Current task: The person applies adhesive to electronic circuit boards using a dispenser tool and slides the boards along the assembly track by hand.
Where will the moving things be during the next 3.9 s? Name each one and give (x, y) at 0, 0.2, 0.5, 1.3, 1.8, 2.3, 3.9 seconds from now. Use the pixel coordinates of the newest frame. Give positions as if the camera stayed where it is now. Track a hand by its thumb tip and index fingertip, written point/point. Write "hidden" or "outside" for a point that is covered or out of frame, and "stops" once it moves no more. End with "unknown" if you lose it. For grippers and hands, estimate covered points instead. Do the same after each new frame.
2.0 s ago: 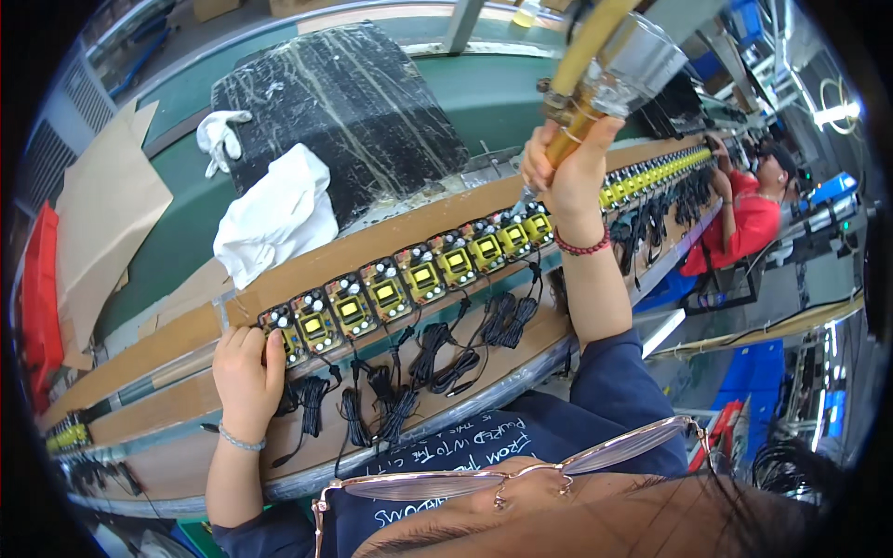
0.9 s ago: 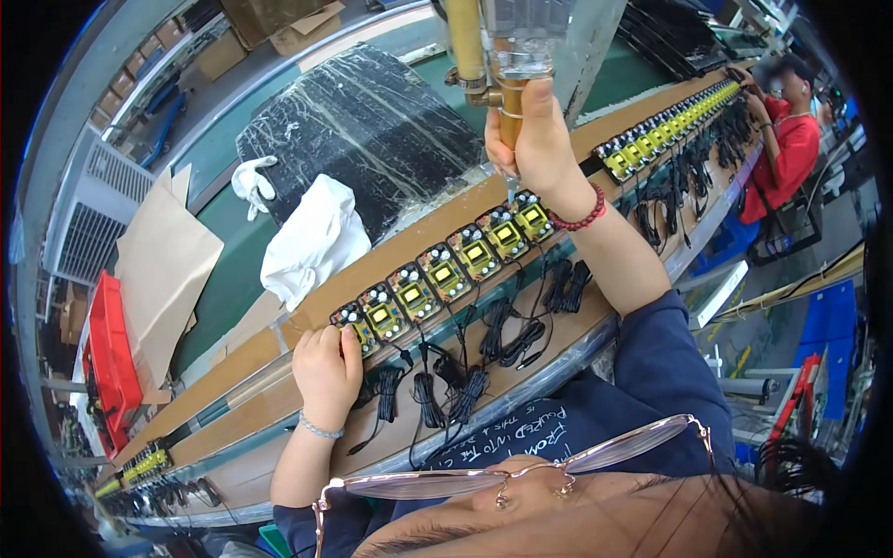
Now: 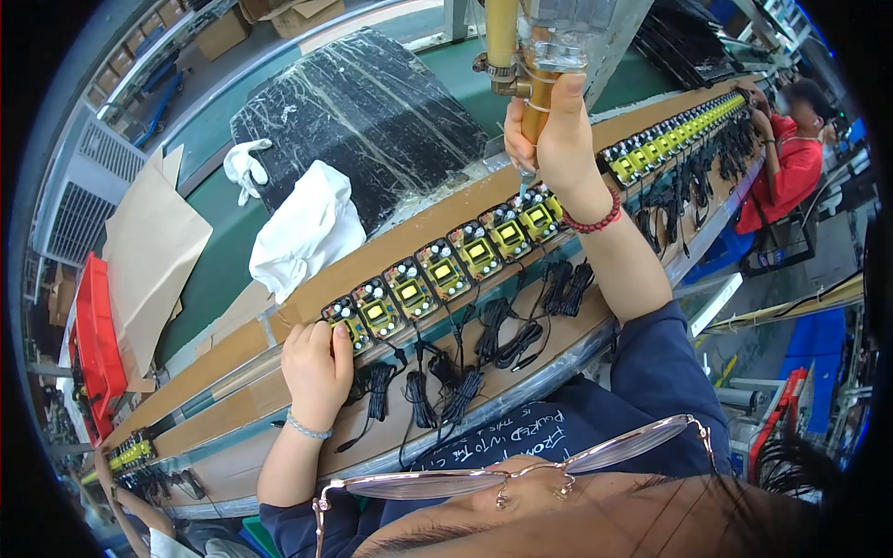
adhesive dispenser with amber barrel and yellow hose: (547, 73) (548, 74) (566, 56) (559, 70) (553, 90) (522, 95) (531, 97)
row of yellow circuit boards with black cables: (461, 262) (461, 262) (458, 262) (458, 263) (439, 280) stops
right hand: (583, 74)/(508, 113) (586, 74)/(506, 113) (596, 58)/(526, 111) (591, 81)/(527, 135) (611, 104)/(473, 100) (584, 103)/(474, 128) (581, 107)/(492, 134)

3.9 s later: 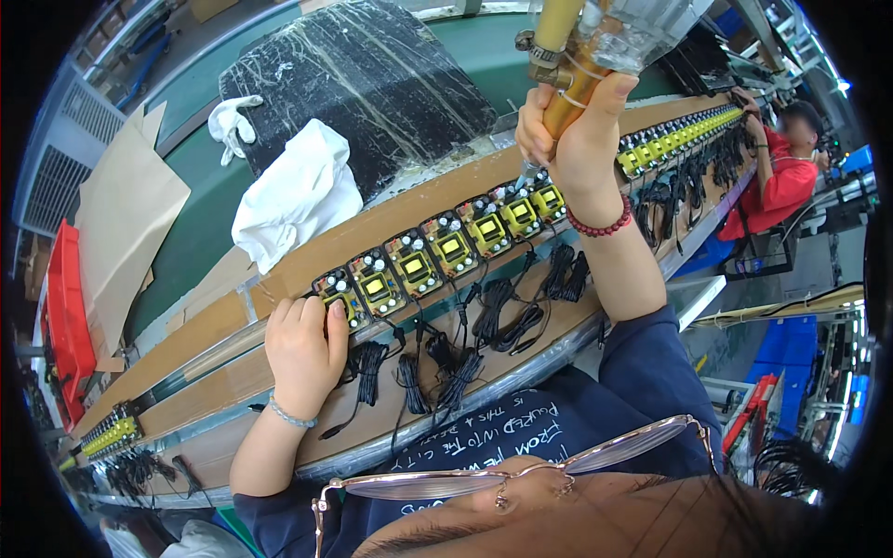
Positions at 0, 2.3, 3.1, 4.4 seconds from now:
adhesive dispenser with amber barrel and yellow hose: (589, 67) (572, 55) (598, 145) (575, 150)
row of yellow circuit boards with black cables: (452, 250) (479, 235) (457, 237) (473, 223)
left hand: (334, 305)/(323, 326) (364, 316)/(338, 326) (359, 314)/(335, 327) (482, 278)/(484, 233)
right hand: (643, 85)/(535, 99) (628, 71)/(498, 81) (668, 168)/(518, 207) (609, 196)/(495, 202)

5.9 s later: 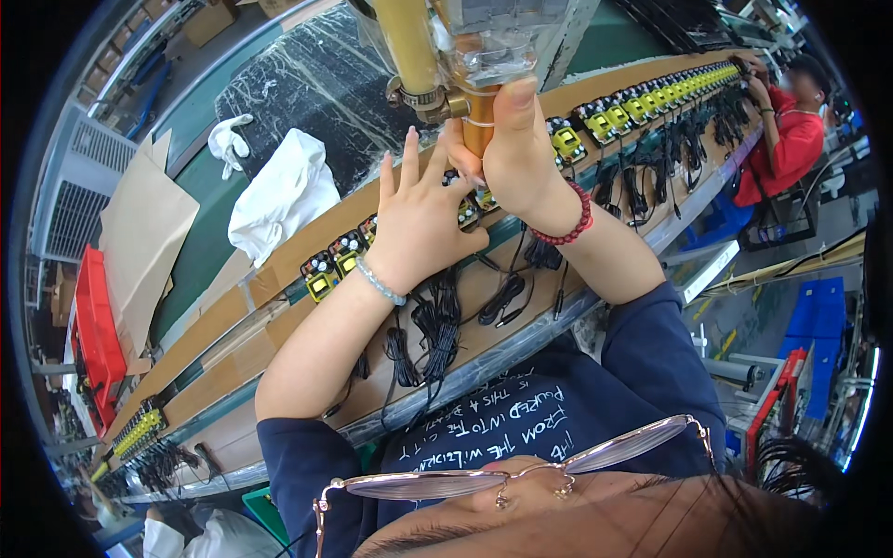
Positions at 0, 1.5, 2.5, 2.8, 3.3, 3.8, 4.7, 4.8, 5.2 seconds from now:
adhesive dispenser with amber barrel and yellow hose: (488, 77) (536, 63) (547, 70) (550, 67) (587, 45) (581, 42) (578, 45) (582, 51) (586, 51)
left hand: (474, 233)/(477, 181) (472, 232)/(485, 162) (515, 212)/(504, 168) (514, 212)/(504, 165) (543, 195)/(527, 129) (561, 176)/(534, 117) (540, 193)/(523, 134) stops
right hand: (513, 82)/(465, 132) (569, 70)/(497, 105) (578, 79)/(515, 117) (600, 81)/(487, 91) (620, 60)/(554, 93) (607, 52)/(551, 83) (620, 63)/(528, 58) (624, 68)/(527, 64) (616, 60)/(554, 87)

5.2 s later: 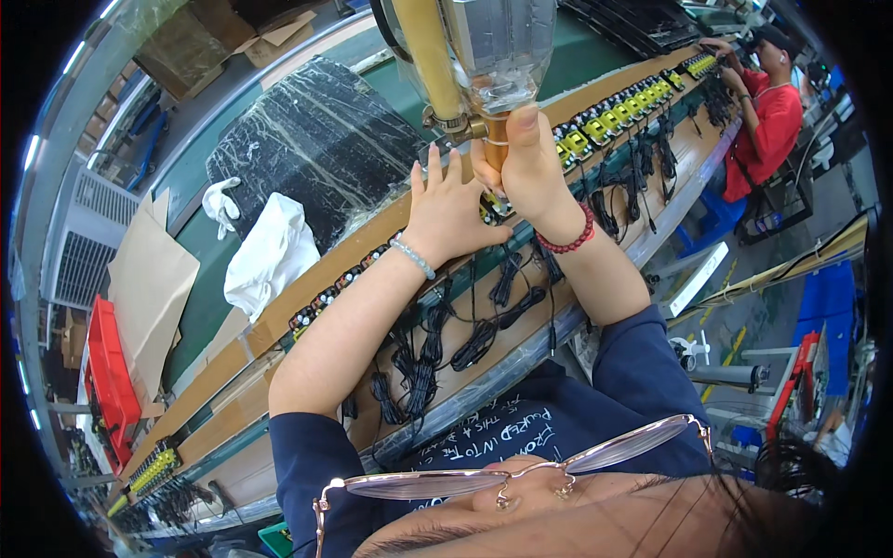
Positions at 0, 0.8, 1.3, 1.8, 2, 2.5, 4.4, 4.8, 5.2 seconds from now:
adhesive dispenser with amber barrel and yellow hose: (500, 98) (538, 74) (539, 76) (541, 78) (545, 69) (535, 48) (435, 64) (440, 62) (447, 50)
long row of yellow circuit boards with black cables: (611, 119) (611, 119) (611, 119) (611, 119) (611, 119) (611, 119) (466, 204) stops
left hand: (504, 232)/(484, 175) (529, 212)/(515, 156) (522, 216)/(511, 163) (527, 214)/(515, 164) (525, 215)/(510, 158) (300, 409)/(270, 381) (432, 317)/(409, 267) unknown
right hand: (524, 103)/(480, 138) (564, 78)/(520, 113) (564, 80)/(513, 108) (574, 86)/(504, 102) (574, 85)/(501, 104) (563, 54)/(494, 103) (446, 70)/(421, 116) (450, 64)/(425, 113) (461, 54)/(430, 104)

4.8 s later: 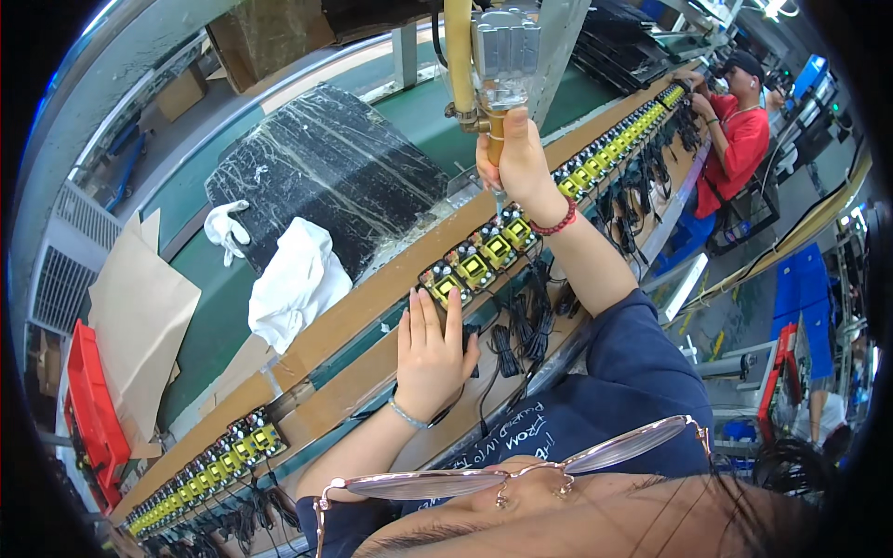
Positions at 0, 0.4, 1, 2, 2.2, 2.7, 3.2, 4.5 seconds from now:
adhesive dispenser with amber barrel and yellow hose: (502, 100) (509, 91) (522, 89) (501, 107) (510, 111) (494, 114) (493, 110) (484, 120)
right hand: (519, 105)/(477, 144) (530, 97)/(482, 136) (546, 98)/(491, 135) (539, 119)/(449, 144) (545, 125)/(458, 151) (526, 119)/(465, 160) (525, 110)/(454, 148) (505, 131)/(440, 160)

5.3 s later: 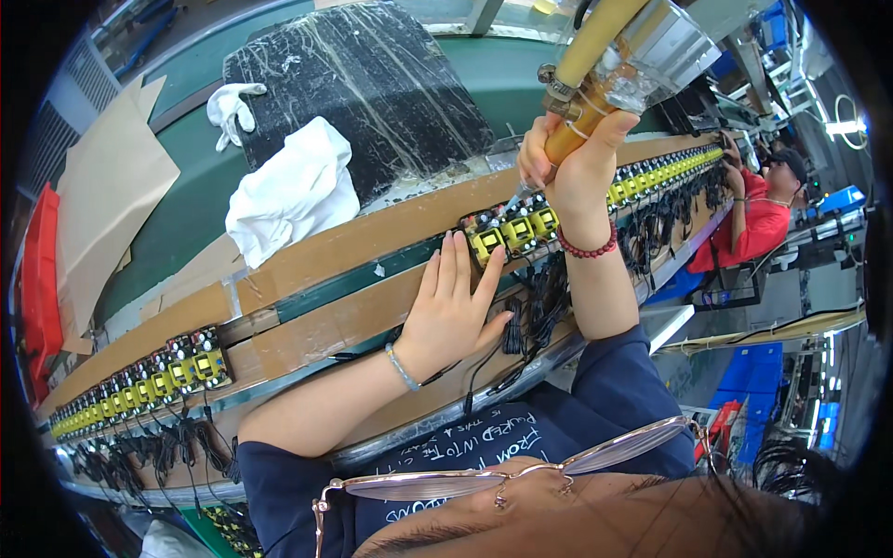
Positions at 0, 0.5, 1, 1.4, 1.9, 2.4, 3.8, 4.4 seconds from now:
adhesive dispenser with amber barrel and yellow hose: (603, 100) (620, 99) (639, 93) (595, 97) (602, 94) (604, 93) (606, 183) (592, 165)
long row of yellow circuit boards with black cables: (564, 213) (567, 215) (545, 223) hidden hidden hidden (591, 227) (591, 227)
right hand: (649, 123)/(545, 123) (661, 124)/(550, 106) (690, 127)/(547, 82) (647, 132)/(505, 113) (653, 130)/(528, 129) (658, 125)/(517, 106) (662, 224)/(504, 173) (650, 207)/(500, 151)

